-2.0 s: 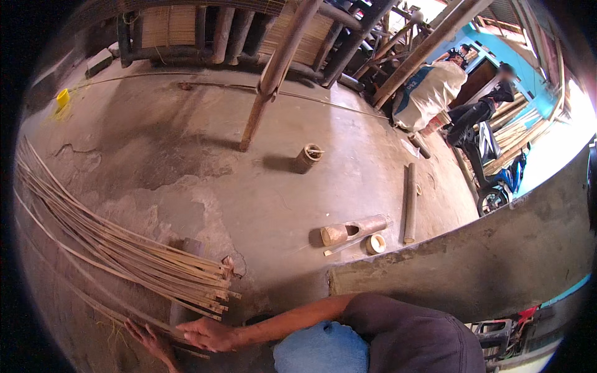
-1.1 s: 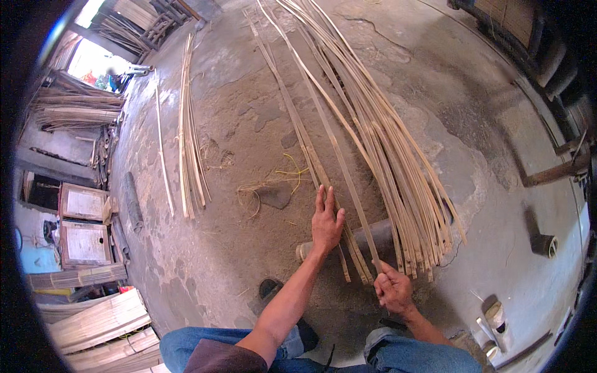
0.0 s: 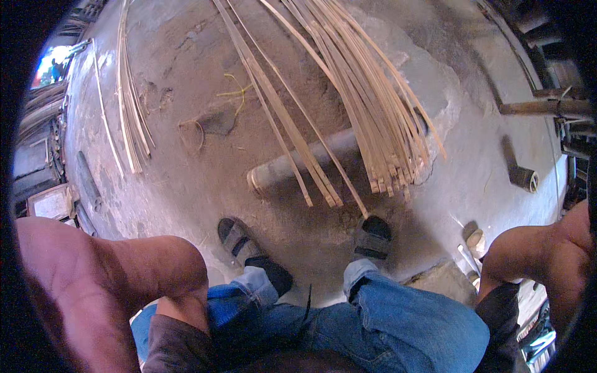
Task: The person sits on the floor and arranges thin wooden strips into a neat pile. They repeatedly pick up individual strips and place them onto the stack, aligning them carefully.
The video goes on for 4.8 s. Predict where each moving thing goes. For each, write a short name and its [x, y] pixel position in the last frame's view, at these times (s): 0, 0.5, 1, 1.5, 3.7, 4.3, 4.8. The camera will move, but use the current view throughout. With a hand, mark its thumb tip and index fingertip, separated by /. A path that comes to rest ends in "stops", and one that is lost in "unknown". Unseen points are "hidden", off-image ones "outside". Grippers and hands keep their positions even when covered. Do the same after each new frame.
thin bamboo strip: [285, 86] [285, 86] [285, 86] [274, 77] hidden hidden hidden
thin bamboo strip: hidden hidden hidden hidden [301, 53] [285, 15] [257, 59]
right hand: [513, 99]/[518, 97] [492, 120]/[504, 117] [506, 186]/[507, 170] [358, 218]/[353, 220] [348, 221]/[341, 215] [363, 188]/[356, 186] [335, 177]/[332, 166]

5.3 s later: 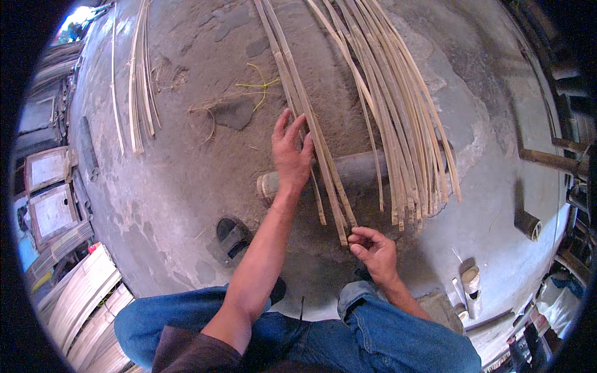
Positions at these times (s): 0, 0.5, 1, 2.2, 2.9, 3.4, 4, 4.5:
thin bamboo strip: [300, 93] [312, 88] [356, 41] hidden hidden hidden hidden hidden
thin bamboo strip: hidden hidden hidden [317, 115] [293, 27] [298, 63] outside outside
thin bamboo strip: hidden hidden hidden hidden hidden hidden [363, 103] [344, 50]
left hand: [312, 134]/[304, 116] [315, 133]/[304, 115] [306, 134]/[300, 116] [299, 125]/[285, 109] [317, 140]/[306, 115] [315, 138]/[302, 113] [328, 140]/[307, 109] unknown
right hand: [355, 244]/[357, 231] [378, 227]/[369, 218] [408, 200]/[411, 184] [325, 226]/[328, 221] [355, 183]/[353, 156] [353, 206]/[353, 184] [363, 219]/[359, 212] [381, 200]/[370, 187]

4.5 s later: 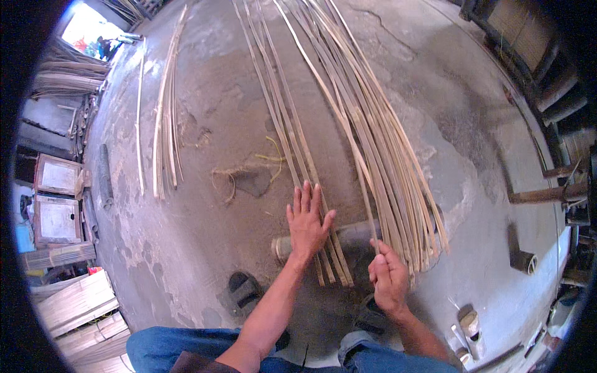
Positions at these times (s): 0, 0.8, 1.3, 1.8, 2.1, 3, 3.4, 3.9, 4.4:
thin bamboo strip: [347, 131] [379, 124] [391, 111] [300, 141] [307, 174] [306, 189] [305, 192] hidden hidden
thin bamboo strip: hidden hidden hidden hidden hidden hidden [365, 178] [360, 176] [353, 113]
right hand: [375, 259]/[366, 249] [439, 282]/[421, 259] [438, 282]/[415, 255] [341, 272]/[331, 263] [344, 303]/[341, 291] [332, 283]/[331, 282] [331, 281]/[330, 281] [380, 289]/[373, 288] [379, 255]/[371, 241]

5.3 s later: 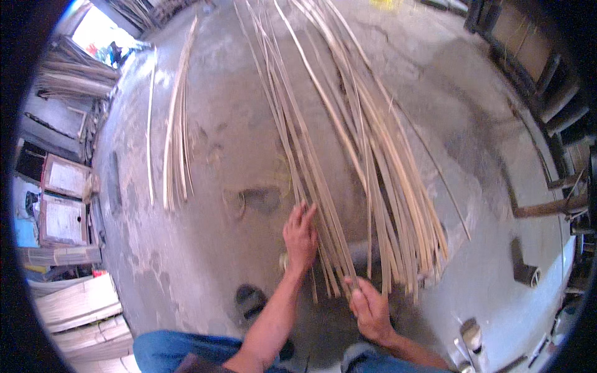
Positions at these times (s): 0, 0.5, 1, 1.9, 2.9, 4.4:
thin bamboo strip: [306, 145] [313, 207] [312, 207] [319, 206] hidden hidden
thin bamboo strip: [361, 140] [361, 140] [361, 140] [370, 196] [336, 143] hidden
left hand: [312, 229]/[314, 209] [314, 223]/[312, 205] [315, 222]/[310, 203] [313, 225]/[315, 203] [327, 228]/[313, 205] [317, 220]/[303, 201]
right hand: [356, 290]/[348, 279] [348, 318]/[347, 310] [345, 317]/[344, 312] [357, 286]/[356, 282] [364, 291]/[367, 275] [339, 297]/[340, 293]

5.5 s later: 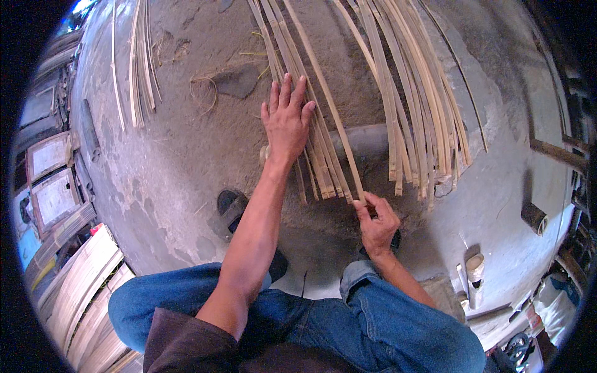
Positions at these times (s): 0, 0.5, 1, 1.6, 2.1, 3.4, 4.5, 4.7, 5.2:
small bunch of bamboo strips: hidden hidden [364, 21] outside outside [272, 6] [288, 99] [288, 100] [295, 104]
left hand: [312, 103]/[302, 79] [329, 110]/[303, 79] [328, 115]/[303, 83] [328, 115]/[303, 83] [327, 116]/[302, 84] [328, 117]/[301, 84] [294, 102]/[290, 83] [292, 101]/[284, 80] [286, 104]/[269, 84]
right hand: [357, 200]/[362, 196] [362, 189]/[358, 192] [378, 210]/[371, 193] [453, 129]/[449, 96] [434, 191]/[428, 152] [334, 175]/[329, 149] [324, 206]/[326, 200] [324, 204]/[324, 199] [326, 200]/[328, 195]

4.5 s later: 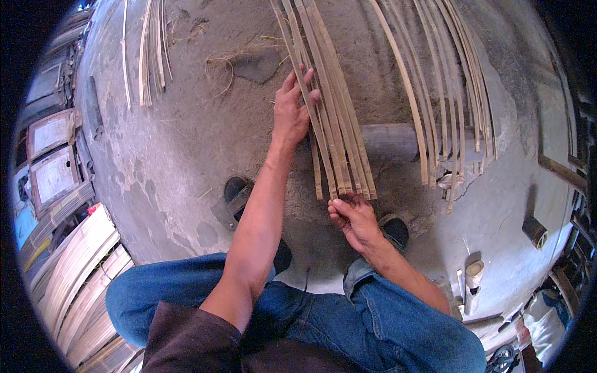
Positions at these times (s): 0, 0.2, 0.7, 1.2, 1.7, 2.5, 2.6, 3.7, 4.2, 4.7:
small bunch of bamboo strips: [308, 89] [308, 90] [314, 94] [320, 94] [327, 89] [323, 36] stops
pale bamboo strip: [406, 79] [406, 79] [406, 79] [406, 79] [406, 79] [359, 44] [371, 34] [340, 62] [344, 71] [348, 71]
thin bamboo strip: hidden hidden hidden hidden hidden [402, 40] [402, 40] [402, 40] [402, 40] [412, 72]
left hand: [315, 92]/[311, 72] [312, 91]/[306, 69] [306, 94]/[289, 72] [303, 99]/[310, 76] [338, 102]/[307, 76] [337, 103]/[324, 74] [337, 104]/[324, 75] [336, 101]/[323, 72] [340, 102]/[323, 73] [354, 115]/[323, 72]
right hand: [337, 201]/[338, 195] [337, 199]/[336, 194] [338, 195]/[340, 190] [342, 194]/[343, 188] [360, 192]/[360, 188] [413, 193]/[398, 181] [408, 174]/[394, 156] [378, 208]/[380, 194] [374, 199]/[383, 190] [430, 191]/[424, 181]

